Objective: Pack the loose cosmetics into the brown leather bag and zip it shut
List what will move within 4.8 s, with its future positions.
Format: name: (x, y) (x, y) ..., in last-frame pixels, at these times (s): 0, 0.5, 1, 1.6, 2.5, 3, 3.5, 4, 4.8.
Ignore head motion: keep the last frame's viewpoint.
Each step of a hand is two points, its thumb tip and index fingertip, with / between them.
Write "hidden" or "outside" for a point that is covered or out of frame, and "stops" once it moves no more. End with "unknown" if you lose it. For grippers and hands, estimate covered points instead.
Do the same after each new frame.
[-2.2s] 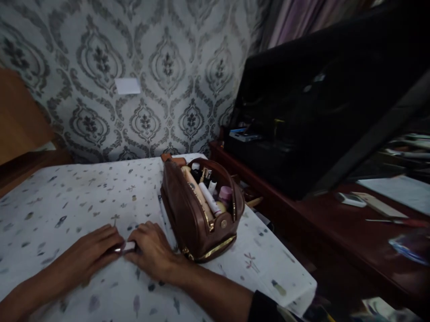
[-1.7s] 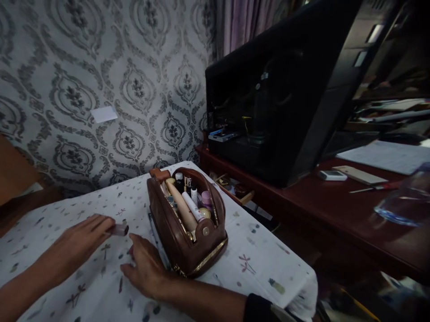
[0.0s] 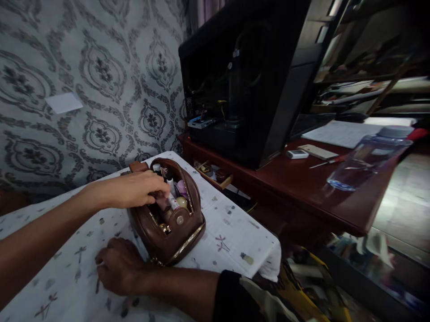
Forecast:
left hand: (153, 198)/(162, 205) (156, 184)/(163, 189) (119, 183)/(123, 173) (122, 194)/(124, 178) (120, 219)/(128, 213) (120, 220)/(128, 215) (116, 220)/(125, 219) (110, 196)/(117, 189) (148, 168)/(142, 173)
right hand: (95, 270)/(94, 265) (98, 268)/(96, 267) (101, 268)/(97, 267) (104, 265)/(98, 265) (96, 266)/(96, 270) (99, 267)/(98, 270) (84, 275)/(70, 281) (158, 163)/(157, 162) (159, 188)/(159, 185)

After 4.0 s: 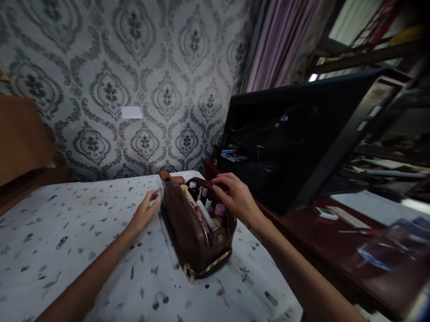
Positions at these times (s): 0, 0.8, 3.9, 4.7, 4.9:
long beige cosmetic tube: (190, 199) (190, 199) (199, 207) (200, 207) (202, 211)
left hand: (160, 198)/(160, 193) (189, 183)/(183, 186) (190, 185)/(185, 184) (187, 185)/(183, 188) (189, 176)/(186, 184)
right hand: (214, 186)/(210, 184) (201, 205)/(199, 202) (200, 209)/(201, 197) (203, 220)/(199, 202) (206, 206)/(203, 193)

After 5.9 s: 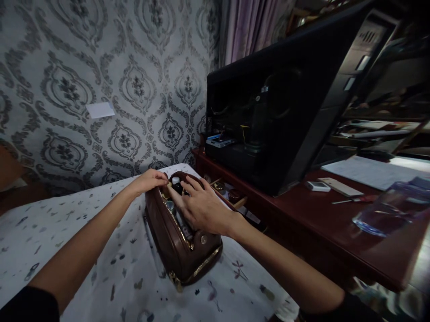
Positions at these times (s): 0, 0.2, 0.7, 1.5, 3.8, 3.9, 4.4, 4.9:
brown leather cosmetics bag: (183, 232) (183, 230) (186, 231) (184, 231) (173, 232) (173, 232) (175, 228) (176, 234)
long beige cosmetic tube: (178, 201) (178, 200) (183, 209) (171, 197) (171, 197) (171, 197) hidden hidden
left hand: (170, 182)/(167, 186) (164, 173)/(164, 179) (150, 172)/(161, 175) (177, 216)/(180, 194) (163, 163)/(161, 158) (164, 163)/(162, 158) (164, 173)/(175, 162) (169, 190)/(186, 174)
right hand: (182, 207)/(181, 200) (182, 202)/(178, 193) (183, 191)/(177, 184) (187, 199)/(193, 185) (171, 222)/(176, 207) (171, 221)/(176, 207) (171, 220)/(179, 193) (170, 223)/(182, 192)

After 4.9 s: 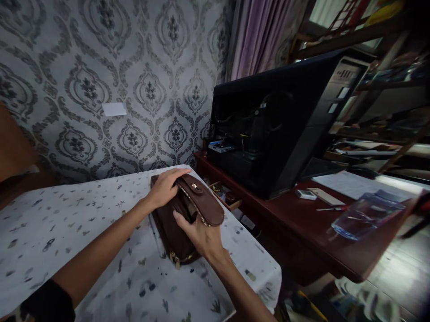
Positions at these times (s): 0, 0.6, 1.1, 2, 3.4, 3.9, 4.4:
left hand: (175, 184)/(191, 171) (172, 185)/(191, 177) (173, 185)/(189, 175) (157, 180)/(156, 175) unknown
right hand: (176, 208)/(187, 185) (199, 231)/(218, 198) (175, 219)/(195, 189) (172, 197)/(176, 178) unknown

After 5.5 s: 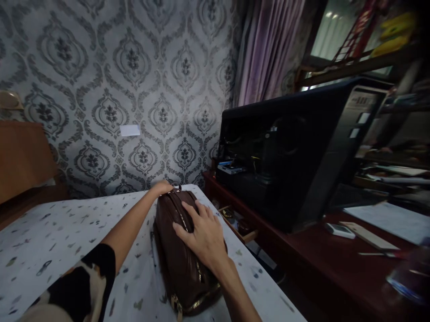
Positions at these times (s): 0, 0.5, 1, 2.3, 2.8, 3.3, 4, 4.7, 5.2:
left hand: (176, 186)/(174, 186) (183, 185)/(180, 185) (181, 183)/(178, 181) (168, 190)/(166, 190) (167, 185)/(163, 184) (167, 187)/(164, 191) (185, 181)/(182, 181) (186, 180)/(183, 179) (183, 181)/(181, 184)

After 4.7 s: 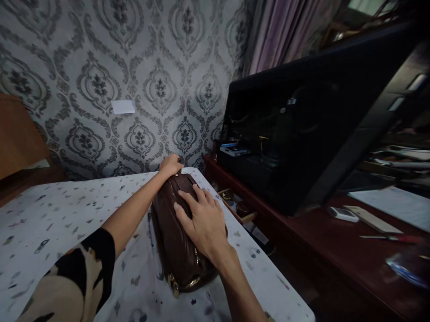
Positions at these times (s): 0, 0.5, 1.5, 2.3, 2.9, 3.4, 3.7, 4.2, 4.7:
left hand: (185, 163)/(182, 162) (182, 163)/(179, 166) (165, 182)/(168, 177) (170, 176)/(168, 176) (169, 169)/(167, 175) (185, 170)/(182, 172) (185, 169)/(181, 171) (184, 173)/(183, 171) (168, 179)/(170, 176)
right hand: (177, 203)/(179, 192) (177, 203)/(179, 191) (181, 204)/(178, 192) (178, 204)/(178, 195) (178, 204)/(178, 193) (178, 204)/(179, 193) (178, 205)/(178, 193) (178, 207)/(181, 192) (183, 215)/(185, 196)

